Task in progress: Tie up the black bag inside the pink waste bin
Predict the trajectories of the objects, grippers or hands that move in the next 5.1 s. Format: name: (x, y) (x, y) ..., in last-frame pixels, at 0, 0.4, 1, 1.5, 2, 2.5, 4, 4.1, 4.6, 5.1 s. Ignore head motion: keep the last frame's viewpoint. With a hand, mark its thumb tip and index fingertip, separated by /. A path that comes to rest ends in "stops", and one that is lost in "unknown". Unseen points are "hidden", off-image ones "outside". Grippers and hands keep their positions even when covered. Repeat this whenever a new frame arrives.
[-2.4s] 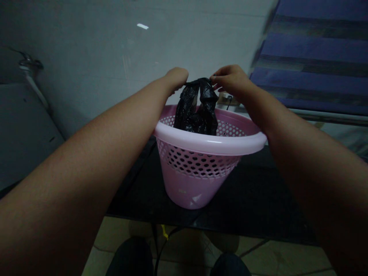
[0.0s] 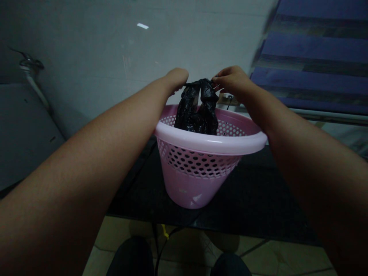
left hand: (185, 88)/(187, 87) (183, 90)/(187, 89) (181, 86)/(183, 91) (199, 86)/(191, 88) (197, 85)/(193, 87) (199, 84)/(192, 91) (184, 92)/(188, 89) (184, 91)/(188, 88) (183, 90)/(187, 89) (180, 91)/(186, 91)

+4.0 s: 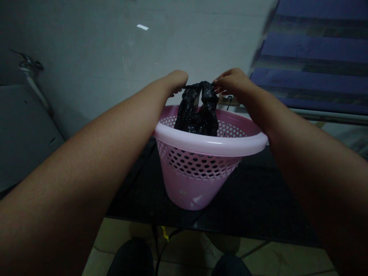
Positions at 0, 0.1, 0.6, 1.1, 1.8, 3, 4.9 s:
left hand: (183, 93)/(188, 90) (184, 91)/(188, 88) (183, 91)/(187, 90) (180, 92)/(186, 91) (181, 90)/(187, 91) (183, 92)/(187, 92) (187, 98)/(190, 100)
right hand: (211, 85)/(208, 84) (211, 84)/(208, 83) (213, 84)/(212, 88) (213, 84)/(211, 87) (213, 85)/(213, 89) (214, 86)/(215, 89) (215, 84)/(214, 85)

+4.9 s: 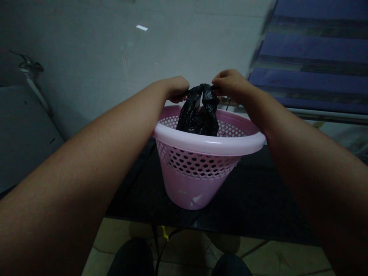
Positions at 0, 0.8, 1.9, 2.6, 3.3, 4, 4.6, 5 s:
left hand: (186, 99)/(190, 101) (188, 98)/(191, 100) (188, 102)/(193, 103) (189, 101)/(194, 105) (193, 100)/(197, 103) (196, 97)/(196, 101) stops
right hand: (213, 85)/(213, 85) (212, 86)/(210, 88) (207, 89)/(208, 89) (207, 89)/(206, 90) (211, 87)/(208, 90) (208, 90)/(209, 92) (206, 95)/(208, 95) (207, 88)/(210, 91)

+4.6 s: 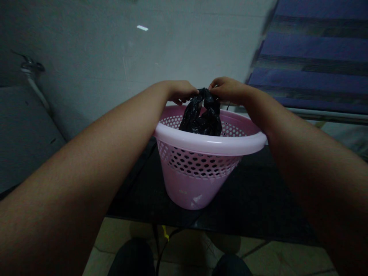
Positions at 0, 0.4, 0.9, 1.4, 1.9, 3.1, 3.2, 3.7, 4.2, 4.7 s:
left hand: (197, 97)/(197, 100) (197, 96)/(198, 101) (200, 94)/(198, 103) (198, 94)/(198, 101) (198, 96)/(197, 102) (197, 96)/(191, 98) stops
right hand: (206, 95)/(209, 95) (208, 88)/(211, 91) stops

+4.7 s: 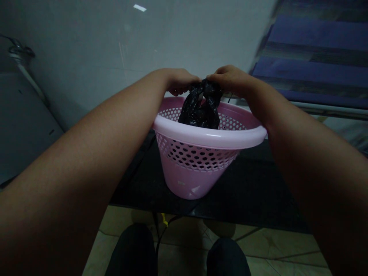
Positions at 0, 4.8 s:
left hand: (200, 84)/(191, 87) (191, 89)/(189, 87)

